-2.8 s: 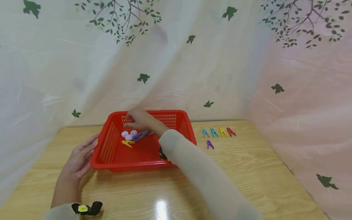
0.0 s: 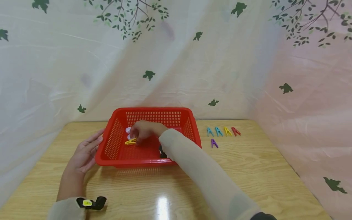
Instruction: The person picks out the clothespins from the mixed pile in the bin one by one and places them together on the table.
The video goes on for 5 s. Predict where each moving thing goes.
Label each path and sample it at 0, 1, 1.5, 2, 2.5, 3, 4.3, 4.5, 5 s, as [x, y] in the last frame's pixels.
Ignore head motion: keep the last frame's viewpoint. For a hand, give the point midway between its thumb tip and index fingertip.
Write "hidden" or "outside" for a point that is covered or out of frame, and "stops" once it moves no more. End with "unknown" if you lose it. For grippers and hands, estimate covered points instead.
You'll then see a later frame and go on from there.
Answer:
yellow clothespin: [131, 142] [129, 128] [136, 115] [153, 109] [180, 106] [210, 113] [225, 140] stops
right hand: [133, 142] [134, 130] [140, 118] [157, 110] [184, 108] [213, 115] [226, 145] stops

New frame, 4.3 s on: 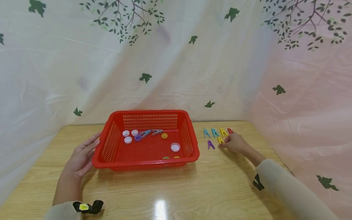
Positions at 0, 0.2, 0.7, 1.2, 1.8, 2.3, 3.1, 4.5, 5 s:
right hand: [223, 146] [222, 147] [221, 147] [221, 147] [219, 128] [202, 112] [170, 104] [147, 124] [151, 132]

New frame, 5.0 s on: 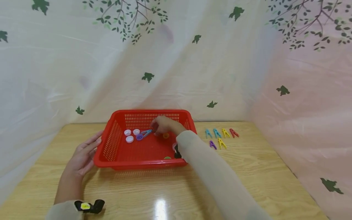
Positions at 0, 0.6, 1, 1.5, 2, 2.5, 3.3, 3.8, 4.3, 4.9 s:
gray clothespin: [157, 133] [155, 135] [155, 135] [155, 137] [153, 136] [151, 137] [148, 137] [148, 131] [154, 117] [178, 107]
right hand: [152, 131] [150, 131] [154, 132] [152, 136] [154, 137] [153, 140] [152, 138] [151, 133] [157, 120] [181, 110]

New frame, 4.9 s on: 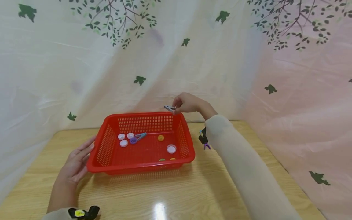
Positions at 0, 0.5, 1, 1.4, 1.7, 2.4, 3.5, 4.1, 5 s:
gray clothespin: [170, 109] [195, 112] [214, 124] [222, 133] [224, 140] [224, 142] hidden hidden [225, 143]
right hand: [174, 112] [198, 115] [216, 126] [224, 136] [227, 143] [226, 146] [189, 113] [168, 112] [141, 127]

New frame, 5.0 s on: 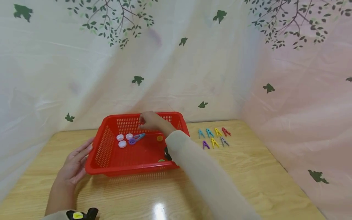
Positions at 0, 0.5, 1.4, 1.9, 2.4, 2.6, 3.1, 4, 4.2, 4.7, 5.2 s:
light blue clothespin: [140, 137] [136, 138] [139, 138] [140, 139] [138, 141] [138, 140] [136, 142] [133, 122] [139, 117] [163, 109] [193, 112]
right hand: [140, 127] [134, 136] [138, 140] [140, 138] [138, 140] [139, 142] [141, 143] [138, 124] [144, 118] [167, 111] [197, 114]

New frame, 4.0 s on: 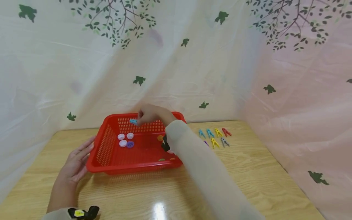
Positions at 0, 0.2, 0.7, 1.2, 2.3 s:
light blue clothespin: [134, 122] [140, 116] [164, 109] [194, 112] [233, 139]
right hand: [139, 124] [145, 118] [168, 111] [198, 114] [237, 144]

